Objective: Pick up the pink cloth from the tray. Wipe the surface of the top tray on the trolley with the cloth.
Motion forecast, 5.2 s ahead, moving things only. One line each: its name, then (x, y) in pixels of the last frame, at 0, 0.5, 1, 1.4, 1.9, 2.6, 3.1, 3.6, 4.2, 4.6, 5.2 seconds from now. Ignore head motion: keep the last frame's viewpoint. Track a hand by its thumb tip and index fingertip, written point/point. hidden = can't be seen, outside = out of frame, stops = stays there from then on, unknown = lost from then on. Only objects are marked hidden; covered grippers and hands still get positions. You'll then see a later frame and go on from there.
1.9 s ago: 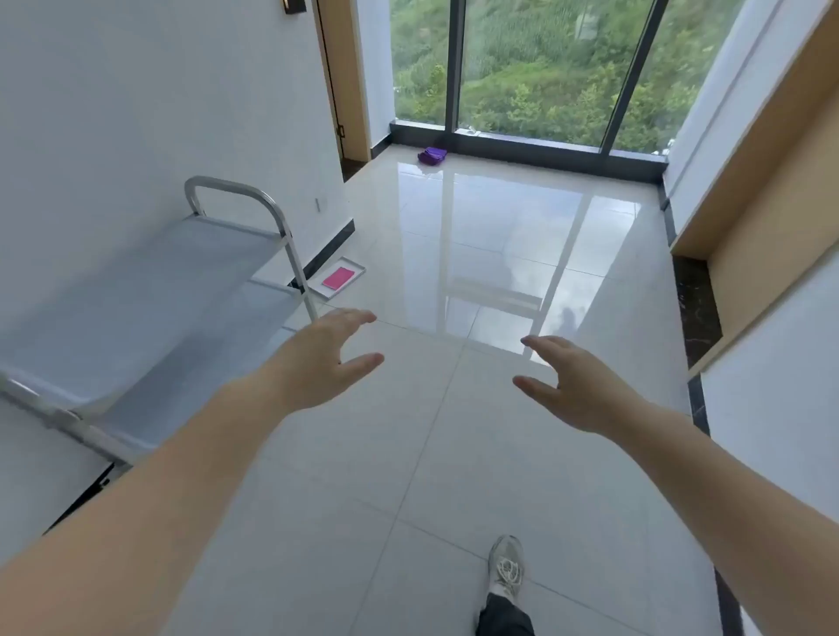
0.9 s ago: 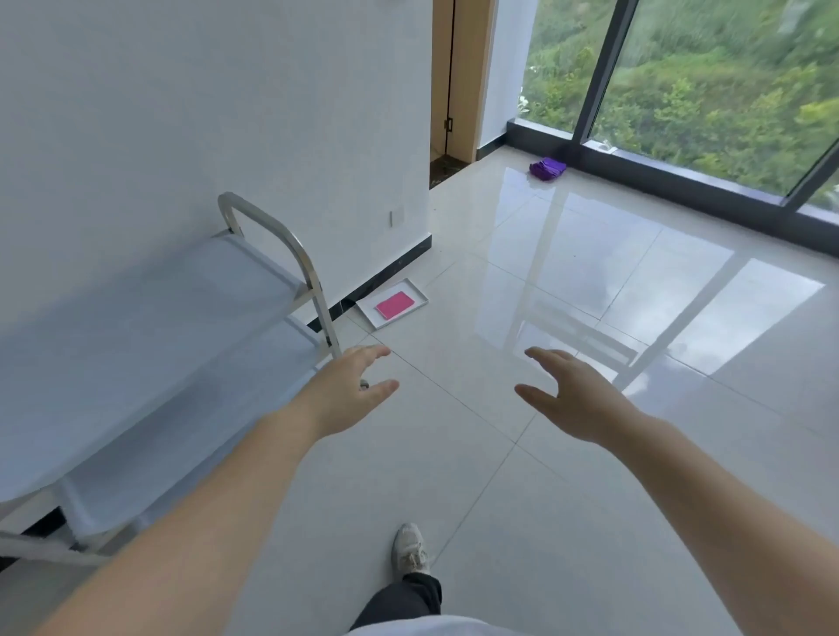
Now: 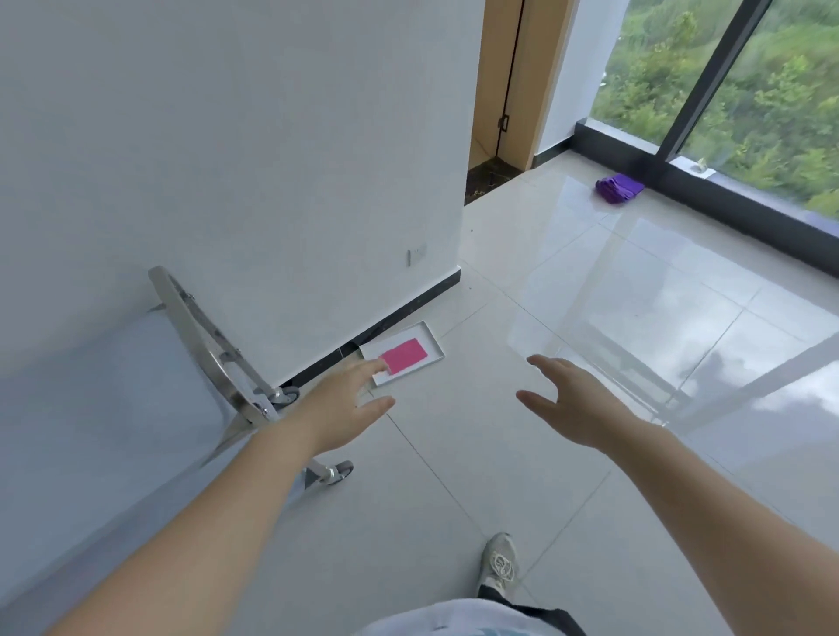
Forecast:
pink cloth: (404, 355) (404, 355) (404, 355) (404, 355) (404, 355) (404, 355) (402, 350) (400, 271) (338, 122) (320, 114) (115, 238)
left hand: (392, 395)/(388, 358) (399, 313)/(386, 296) (376, 226)/(368, 219) (378, 243)/(369, 243) (387, 298)/(382, 297) (393, 350)/(388, 346) (391, 352)/(388, 349) (378, 273)/(374, 271) (323, 137)/(312, 137) (282, 114)/(280, 118) (25, 247)/(18, 248)
right hand: (521, 389)/(530, 354) (478, 263)/(474, 242) (433, 204)/(433, 194) (417, 220)/(410, 217) (421, 285)/(417, 286) (424, 350)/(419, 350) (421, 344)/(419, 347) (405, 250)/(402, 256) (340, 71)/(335, 81) (332, 30)/(325, 47) (147, 154)/(135, 166)

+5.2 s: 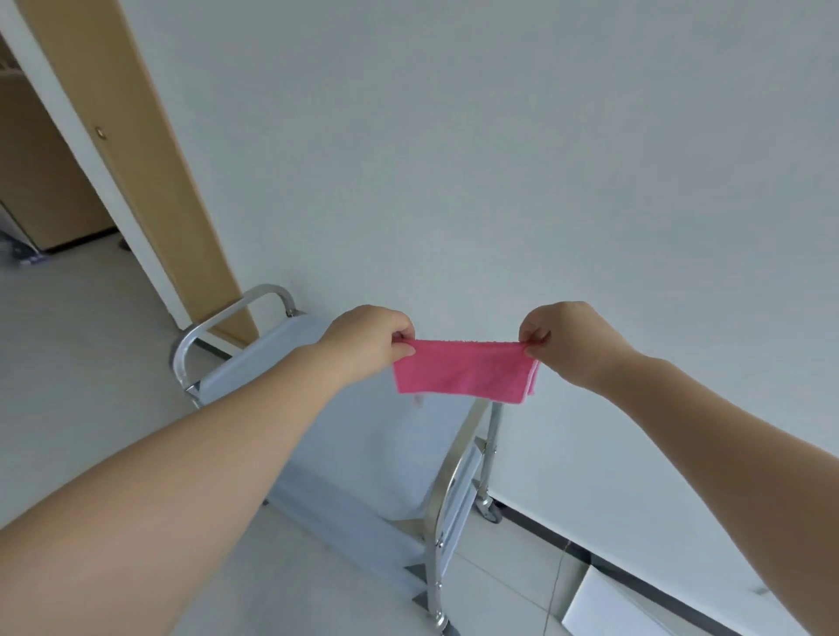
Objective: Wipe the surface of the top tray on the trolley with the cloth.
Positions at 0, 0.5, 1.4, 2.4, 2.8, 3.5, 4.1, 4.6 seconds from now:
pink cloth: (465, 368) (359, 367) (399, 400) (377, 453) (392, 465) (424, 440) (451, 397) (435, 407)
left hand: (412, 347)/(411, 342) (322, 351)/(323, 349) (387, 378)/(393, 385) (337, 448)/(347, 441) (342, 449)/(356, 437) stops
right hand: (540, 345)/(522, 346) (427, 351)/(408, 360) (428, 426)/(419, 426) (360, 465)/(376, 454) (376, 471)/(398, 457) (410, 439)/(435, 429) (435, 395)/(455, 383) (419, 405)/(439, 393)

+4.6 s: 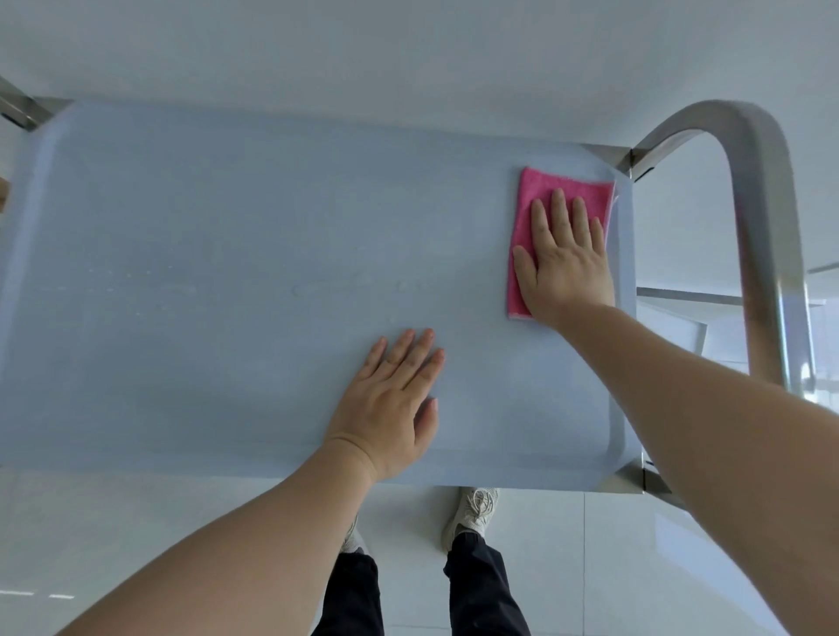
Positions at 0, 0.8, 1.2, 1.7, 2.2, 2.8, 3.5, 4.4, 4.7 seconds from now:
pink cloth: (561, 240) (521, 391) (514, 292) (512, 200) (513, 201) (506, 199) (449, 373) (429, 321) (441, 243)
left hand: (428, 397)/(431, 353) (425, 394)/(427, 353) (422, 393)/(430, 352) (424, 395)/(428, 352) (324, 389)/(337, 356) (317, 390)/(333, 355) stops
right hand: (521, 246)/(541, 202) (476, 402)/(500, 349) (473, 299)/(490, 251) (471, 202)/(490, 158) (472, 203)/(492, 158) (469, 201)/(484, 159) (412, 384)/(431, 336) (392, 333)/(400, 284) (405, 252)/(415, 205)

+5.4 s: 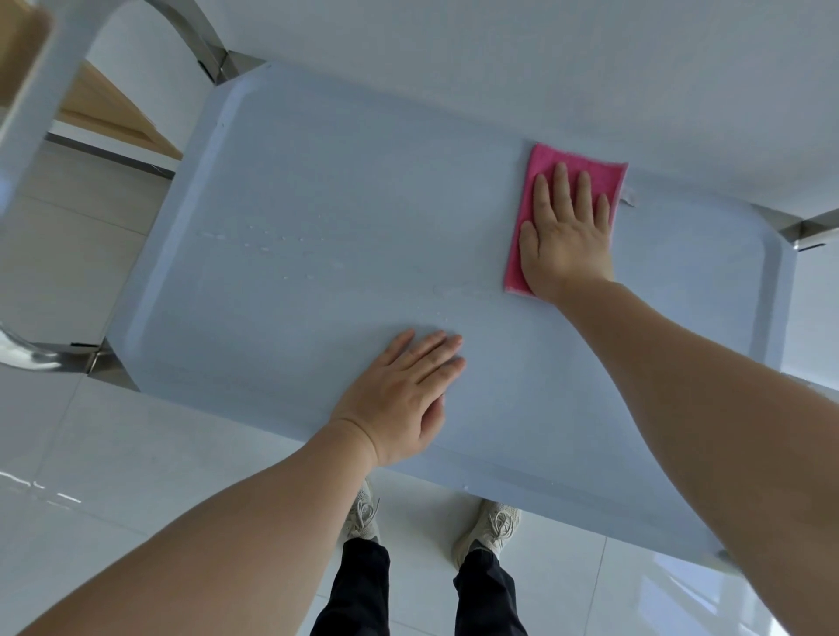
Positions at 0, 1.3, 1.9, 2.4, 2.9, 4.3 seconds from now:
pink cloth: (566, 220) (502, 424) (447, 401) (471, 300) (510, 213) (393, 367)
left hand: (438, 392)/(454, 360) (410, 391)/(425, 368) (315, 354)/(337, 330) (314, 356)/(340, 332) (315, 361)/(339, 333) (307, 360)/(335, 335)
right hand: (528, 222)/(546, 175) (460, 427)/(484, 376) (403, 405)/(427, 354) (432, 302)/(452, 254) (470, 212)/(496, 168) (351, 366)/(378, 320)

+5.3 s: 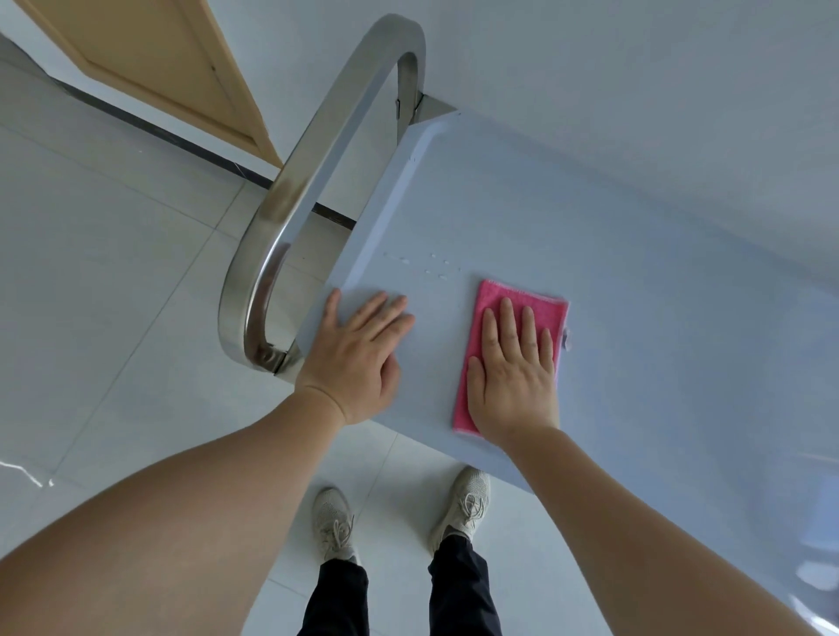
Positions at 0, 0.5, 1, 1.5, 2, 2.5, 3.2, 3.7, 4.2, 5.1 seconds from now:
pink cloth: (513, 358) (546, 240) (529, 190) (485, 243) (472, 362) (472, 361) (460, 309) (457, 202) (450, 170) (350, 330)
left hand: (391, 357)/(402, 324) (387, 358)/(398, 325) (388, 360)/(398, 324) (386, 356)/(397, 323) (388, 358)/(400, 324) (314, 290)/(336, 273) (305, 221)/(320, 135) (300, 227)/(320, 143) (298, 225)/(321, 145) (303, 217)/(318, 138)
right hand: (475, 357)/(493, 313) (515, 238)/(531, 197) (496, 185)/(512, 146) (452, 244)/(461, 201) (434, 368)/(442, 322) (436, 365)/(447, 318) (423, 315)/(429, 265) (422, 203)/(431, 162) (414, 172)/(425, 130) (301, 347)/(307, 291)

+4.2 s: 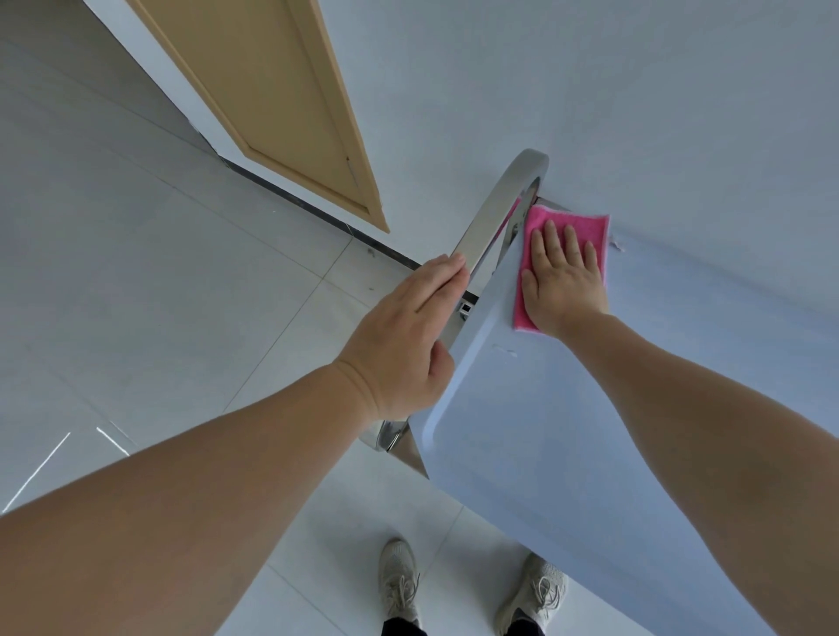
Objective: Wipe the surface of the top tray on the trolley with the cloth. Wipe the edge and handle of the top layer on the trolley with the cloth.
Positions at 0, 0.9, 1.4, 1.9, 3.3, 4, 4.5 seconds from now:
pink cloth: (562, 266) (460, 417) (444, 425) (586, 584) outside (681, 272) (605, 177)
left hand: (435, 334)/(460, 266) (441, 329)/(459, 261) (436, 317)/(462, 260) (506, 460)/(524, 437) unknown
right hand: (527, 267)/(539, 228) (416, 428)/(423, 375) (424, 485)/(407, 430) (570, 502)/(544, 501) (716, 371)/(807, 267) (710, 286)/(681, 255) (599, 172)/(605, 189)

